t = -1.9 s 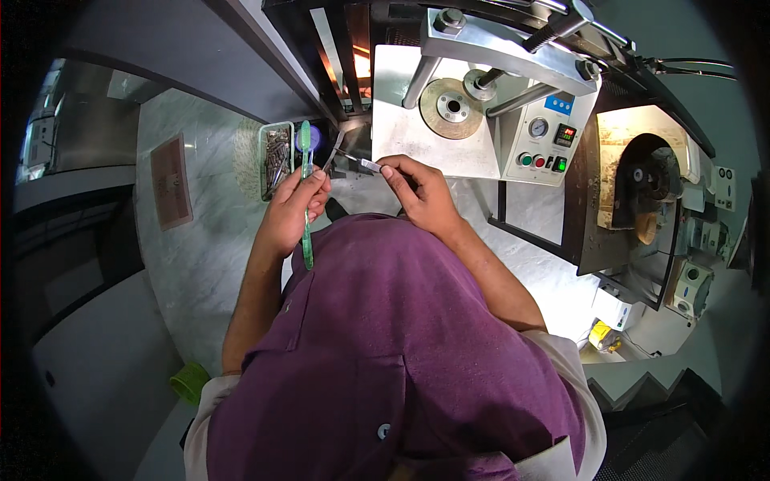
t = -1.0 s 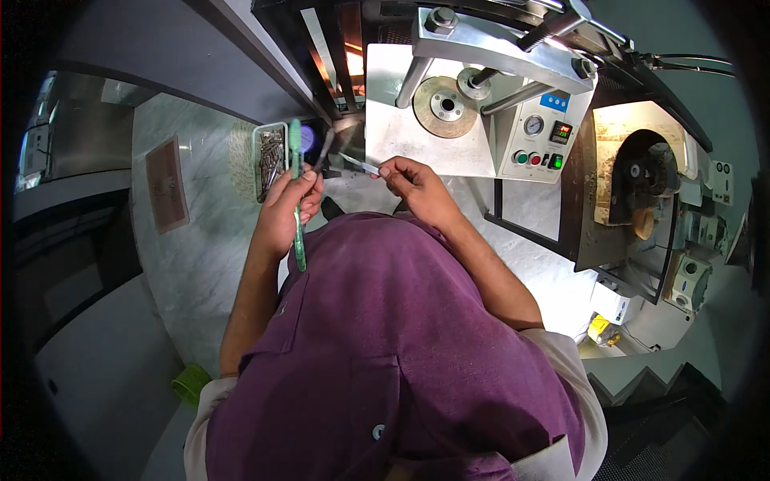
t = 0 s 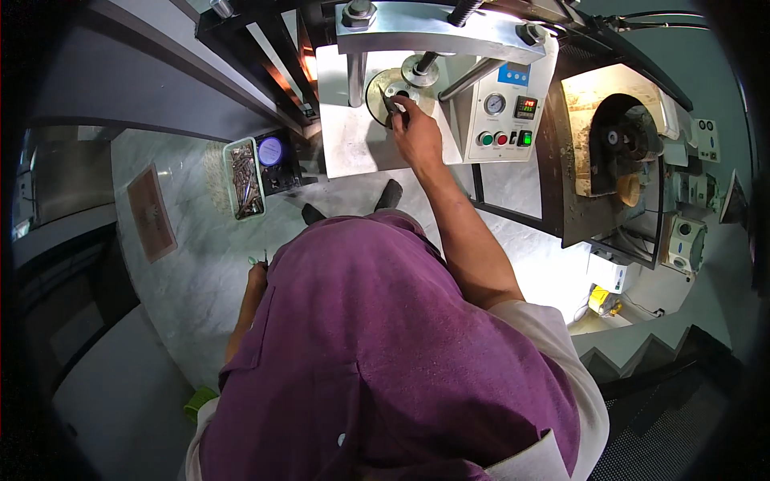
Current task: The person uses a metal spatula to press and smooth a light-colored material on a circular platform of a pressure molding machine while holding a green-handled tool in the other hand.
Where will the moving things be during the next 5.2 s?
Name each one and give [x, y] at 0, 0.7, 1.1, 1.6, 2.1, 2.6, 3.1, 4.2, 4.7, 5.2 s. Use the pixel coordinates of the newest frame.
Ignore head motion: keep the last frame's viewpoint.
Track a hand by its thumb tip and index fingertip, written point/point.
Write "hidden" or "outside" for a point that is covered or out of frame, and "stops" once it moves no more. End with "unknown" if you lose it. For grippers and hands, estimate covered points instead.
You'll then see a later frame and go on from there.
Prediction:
metal spatula with dark handle: [393, 107] [397, 107] [403, 100] [402, 98] [412, 121] [409, 130] [407, 130] [413, 126] stops
right hand: [397, 112]/[396, 98] [397, 114]/[398, 102] [404, 106]/[406, 94] [404, 100]/[407, 89] [412, 128]/[413, 114] [415, 137]/[414, 123] [412, 129]/[411, 130] [418, 127]/[418, 133] stops

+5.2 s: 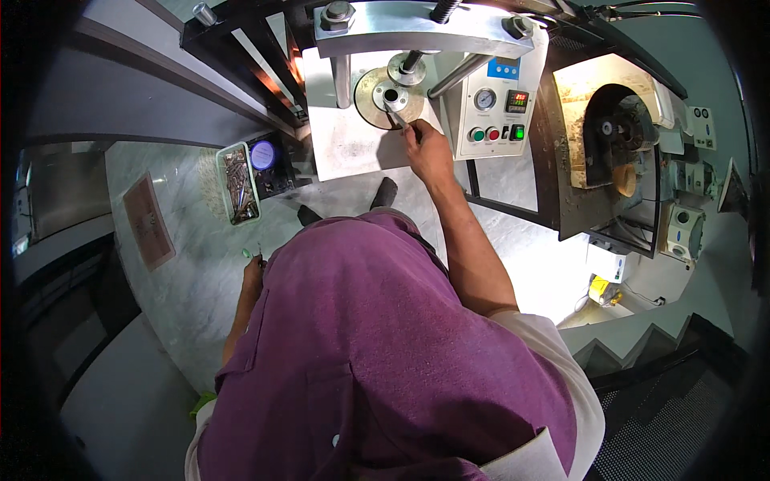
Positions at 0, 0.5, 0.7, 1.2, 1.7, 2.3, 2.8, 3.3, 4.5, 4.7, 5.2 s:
metal spatula with dark handle: [402, 123] [402, 128] [407, 127] [423, 140] [431, 131] [428, 128] [433, 128] [435, 127] [422, 112] [421, 107] [416, 110]
right hand: [407, 125]/[408, 129] [407, 131]/[410, 134] [411, 132]/[414, 136] [432, 145]/[433, 150] [435, 136]/[435, 139] [429, 140]/[429, 119] [435, 139]/[438, 121] [436, 138]/[438, 121] [425, 116]/[431, 107] [425, 112]/[430, 103] [415, 111]/[421, 104]

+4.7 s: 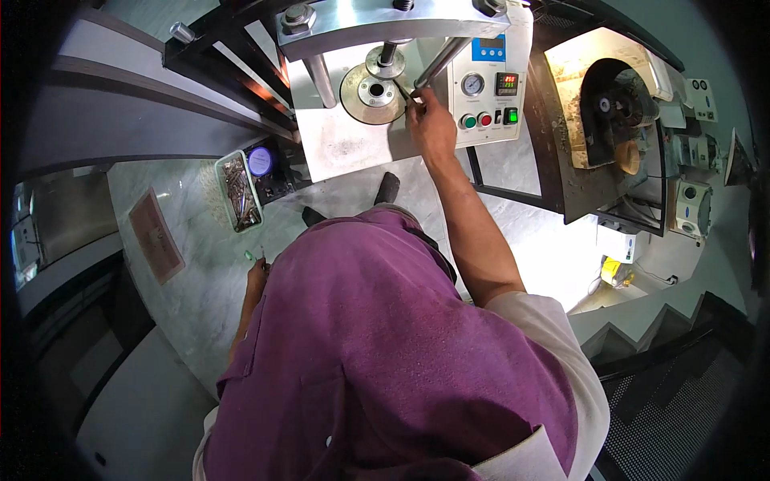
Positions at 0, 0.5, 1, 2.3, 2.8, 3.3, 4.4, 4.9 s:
metal spatula with dark handle: [410, 99] [404, 102] [363, 108] [360, 110] [363, 107] [361, 112] [362, 110] [360, 105]
right hand: [414, 104]/[419, 95] [404, 103]/[409, 96] [363, 116]/[363, 102] [365, 122]/[365, 104] [364, 118]/[365, 103] [363, 121]/[365, 107] [364, 117]/[366, 105] [365, 116]/[366, 97]

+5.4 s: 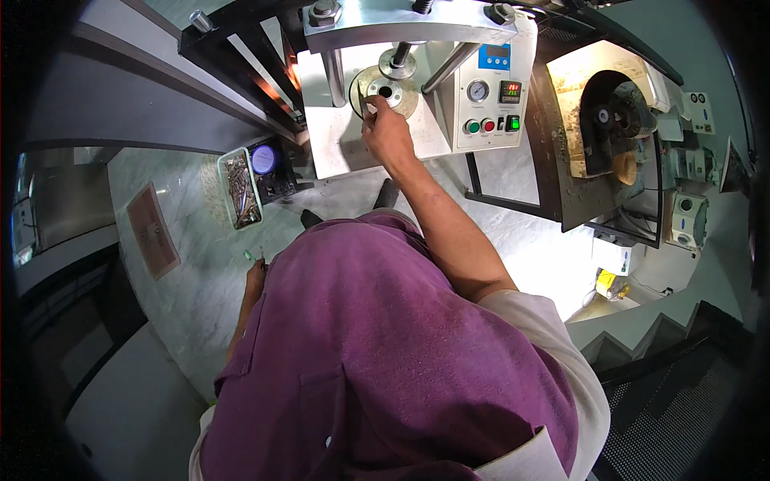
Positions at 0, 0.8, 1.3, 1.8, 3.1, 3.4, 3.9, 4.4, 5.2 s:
metal spatula with dark handle: [367, 107] [371, 104] [368, 105] [371, 103] [392, 125] [402, 123] [406, 131] [403, 134] [423, 119]
right hand: [368, 116]/[369, 99] [372, 112]/[377, 101] [369, 111]/[374, 101] [371, 108]/[375, 99] [404, 132]/[399, 117] [414, 131]/[411, 116] [415, 139]/[414, 125] [413, 149]/[410, 129] [424, 132]/[427, 116]

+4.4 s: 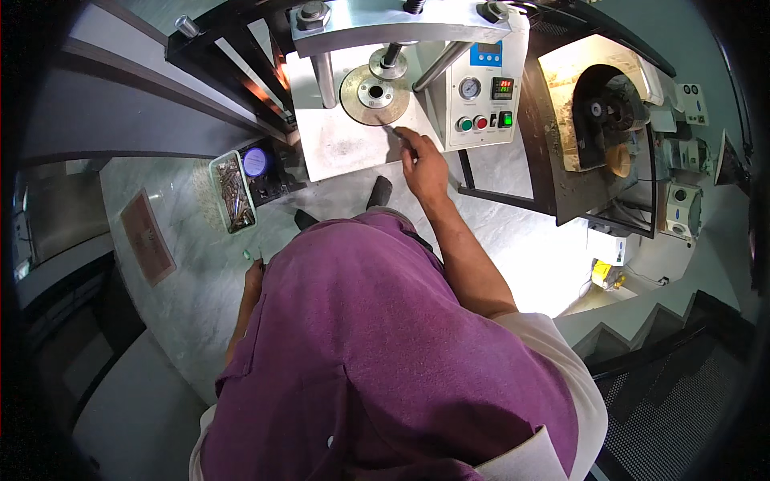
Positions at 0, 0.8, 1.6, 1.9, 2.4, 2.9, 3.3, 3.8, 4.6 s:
metal spatula with dark handle: [396, 133] [416, 117] [415, 118] [413, 117] [411, 116] [421, 116] [411, 113] [423, 114] [422, 117]
left hand: [260, 255]/[267, 263] [262, 252]/[266, 258] [261, 256]/[265, 257] [259, 255]/[263, 257] [261, 260]/[259, 257] [260, 259]/[262, 257] [258, 260]/[261, 260] [267, 247]/[275, 252] [268, 245]/[277, 250]
right hand: [406, 147]/[403, 128] [417, 130]/[420, 114] [418, 126]/[419, 112] [418, 127]/[419, 112] [418, 127]/[418, 111] [422, 125]/[423, 113] [414, 126]/[415, 108] [426, 122]/[425, 108] [424, 122]/[422, 109]

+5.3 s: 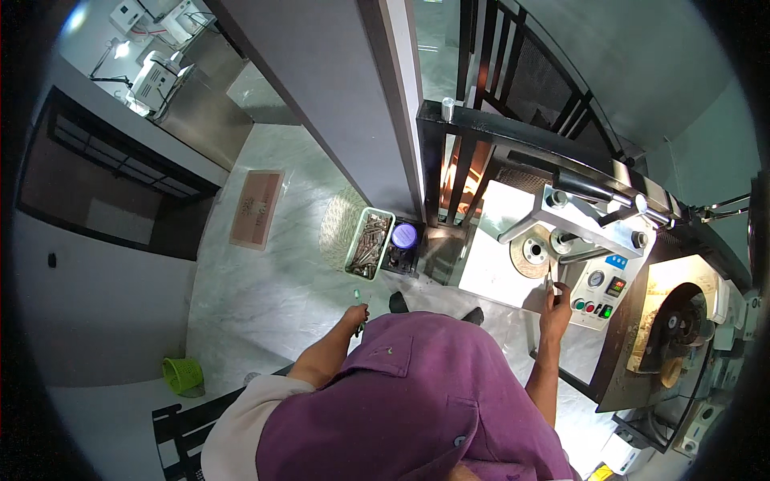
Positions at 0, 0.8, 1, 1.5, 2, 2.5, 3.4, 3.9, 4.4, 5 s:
green toothbrush and thin metal tool: [360, 307] [359, 308] [355, 309] [346, 299] [345, 301] [342, 301] [343, 299] [341, 300] [364, 309] [361, 306]
left hand: [367, 302]/[368, 311] [368, 303]/[369, 312] [363, 303]/[364, 310] [356, 307]/[353, 303] [353, 303]/[353, 310] [352, 308]/[351, 303] [352, 308]/[351, 303] [351, 307]/[350, 306] [372, 314]/[370, 309] [369, 303]/[371, 308]

